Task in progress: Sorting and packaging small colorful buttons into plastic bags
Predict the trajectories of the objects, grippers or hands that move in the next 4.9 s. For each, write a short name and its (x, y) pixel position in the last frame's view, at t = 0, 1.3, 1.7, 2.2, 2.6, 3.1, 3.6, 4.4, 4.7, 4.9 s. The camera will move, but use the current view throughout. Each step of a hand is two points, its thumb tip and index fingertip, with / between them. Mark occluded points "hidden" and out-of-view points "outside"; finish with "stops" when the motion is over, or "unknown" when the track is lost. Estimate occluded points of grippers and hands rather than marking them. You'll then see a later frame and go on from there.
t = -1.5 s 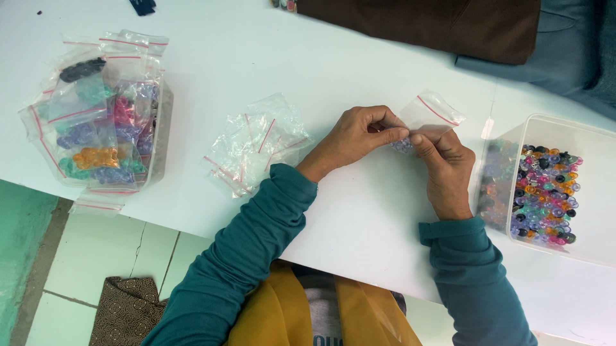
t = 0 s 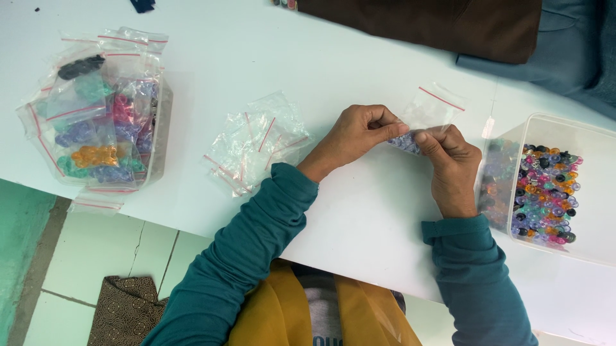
small zip bag of purple buttons: (426, 117) (419, 115) (419, 118) (430, 120) (430, 125) (419, 122) (422, 121) (420, 128) stops
left hand: (405, 128)/(403, 130) (408, 130)/(402, 133) (410, 135)/(403, 138) (413, 137)/(413, 134) (417, 140)/(417, 132) (413, 139)/(407, 141) (407, 129)/(407, 127) (414, 138)/(414, 135) (413, 138)/(414, 134) (415, 143)/(416, 140)
right hand: (418, 133)/(418, 144) (419, 131)/(416, 141) (416, 135)/(418, 142) (413, 133)/(417, 133) (429, 129)/(429, 125) (428, 128)/(426, 124) (424, 132)/(427, 127) (420, 131)/(424, 128) (434, 129)/(434, 131) (420, 133)/(423, 134)

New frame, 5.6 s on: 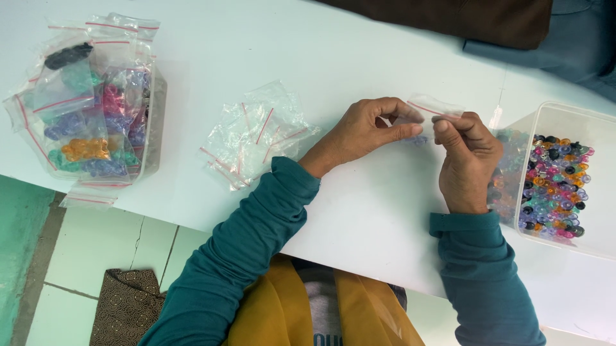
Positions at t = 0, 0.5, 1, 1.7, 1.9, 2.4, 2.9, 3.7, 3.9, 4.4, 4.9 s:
small zip bag of purple buttons: (426, 120) (423, 123) (428, 125) (420, 123) (420, 122) (416, 135) (418, 131) (415, 122) (415, 120) (423, 128) (414, 132)
left hand: (419, 132)/(420, 124) (418, 125)/(414, 122) (419, 126)/(416, 125) (417, 124)/(418, 120) (416, 123)/(417, 121) (418, 119)/(418, 123) (416, 118)/(417, 122) (409, 109)/(410, 111) (408, 108)/(407, 108) (415, 119)/(414, 116) (411, 136)/(410, 106)
right hand: (437, 120)/(439, 124) (391, 143)/(397, 138) (392, 135)/(394, 133) (431, 131)/(436, 128) (438, 128)/(442, 125) (436, 127)/(437, 129) (444, 124)/(445, 129) (446, 122)/(449, 122) (444, 123)/(452, 124) (424, 129)/(434, 119) (406, 135)/(412, 138)

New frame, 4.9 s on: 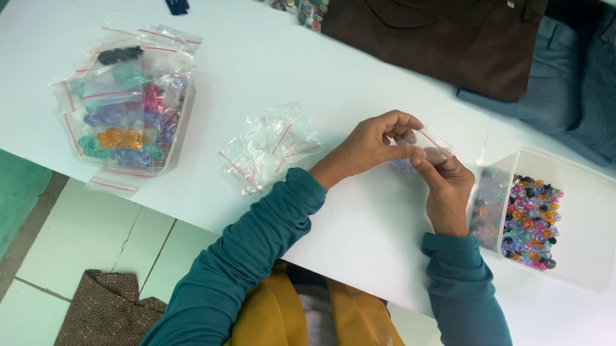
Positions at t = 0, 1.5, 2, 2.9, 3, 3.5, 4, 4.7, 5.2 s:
small zip bag of purple buttons: (424, 152) (61, 108) (41, 114) hidden hidden hidden hidden hidden hidden
left hand: (420, 155)/(420, 130) (122, 138)/(104, 128) (68, 150)/(52, 134) (526, 223)/(524, 213) (510, 205)/(516, 217) (506, 194)/(502, 188) (506, 225)/(510, 224) (503, 229)/(501, 225) (509, 227)/(502, 227)
right hand: (412, 156)/(417, 159) (121, 103)/(90, 109) (150, 81)/(105, 84) (589, 238)/(589, 210) (575, 245)/(576, 214) (536, 247)/(548, 216) (548, 261)/(539, 234) (533, 254)/(526, 240) (525, 251)/(525, 241)

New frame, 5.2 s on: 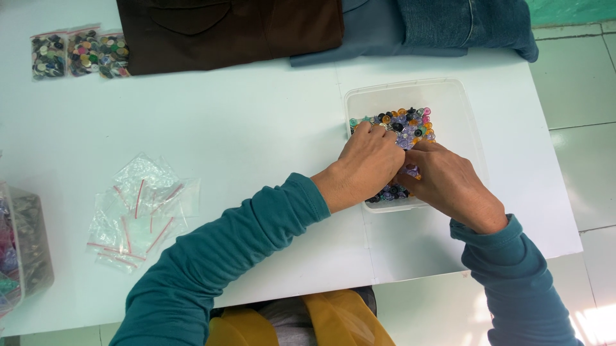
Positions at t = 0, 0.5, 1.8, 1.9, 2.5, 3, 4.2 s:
round orange button: hidden (319, 152) (248, 168) (242, 169) stops
round orange button: hidden (344, 152) hidden hidden (257, 165) stops
left hand: (389, 160)/(383, 163) (307, 145)/(298, 158) (264, 163)/(263, 158) (312, 154)/(303, 162) (382, 166)/(384, 168) (366, 143)/(371, 151) (246, 197)/(241, 190)
right hand: (400, 178)/(400, 168) (343, 159)/(342, 148) (279, 172)/(270, 161) (339, 166)/(334, 153) (391, 176)/(399, 175) (382, 162)/(386, 163) (258, 189)/(257, 181)

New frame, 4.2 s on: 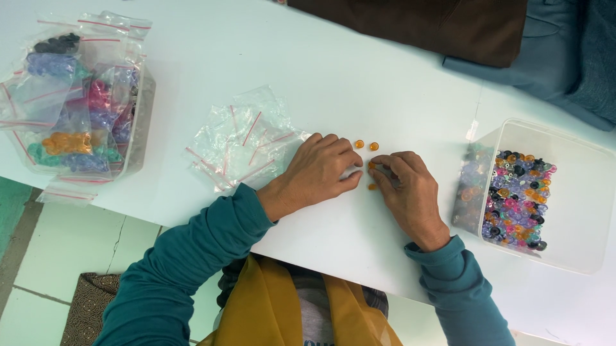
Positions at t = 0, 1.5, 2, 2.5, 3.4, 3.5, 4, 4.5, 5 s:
left hand: (361, 174)/(355, 164) (405, 171)/(406, 161) (499, 191)/(498, 198) (490, 189)/(489, 196) (354, 184)/(348, 174) (352, 182)/(346, 173) (359, 182)/(351, 172) (496, 177)/(487, 193) (509, 161)/(508, 167)
right hand: (375, 171)/(377, 163) (426, 178)/(430, 168) (504, 226)/(505, 212) (499, 221)/(500, 208) (372, 191)/(376, 182) (370, 187)/(375, 178) (376, 184)/(380, 174) (518, 193)/(525, 184) (514, 202)/(516, 196)

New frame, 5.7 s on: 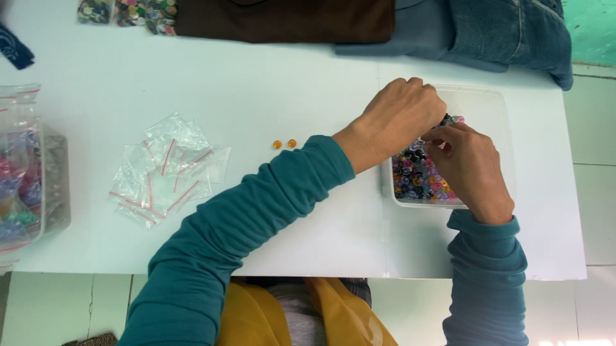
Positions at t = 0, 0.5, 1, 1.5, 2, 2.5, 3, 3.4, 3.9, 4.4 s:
round orange button: hidden (284, 119) (279, 131) stops
round orange button: hidden (303, 132) (289, 129) stops
round orange button: hidden hidden hidden hidden hidden hidden hidden (408, 146) (294, 194) (285, 198)
left hand: (414, 111)/(416, 117) (275, 119)/(271, 125) (273, 130)/(271, 129) (285, 118)/(283, 121) (415, 147)/(412, 161) (400, 147)/(402, 156) (398, 152)/(402, 159) (347, 134)/(348, 137) (267, 202)/(262, 195) (271, 198)/(264, 189)
right hand: (433, 147)/(428, 139) (304, 138)/(294, 127) (292, 135)/(286, 123) (301, 125)/(296, 117) (429, 175)/(425, 170) (420, 182)/(417, 173) (418, 181)/(417, 172) (408, 148)/(412, 144) (295, 197)/(295, 189) (287, 200)/(288, 191)

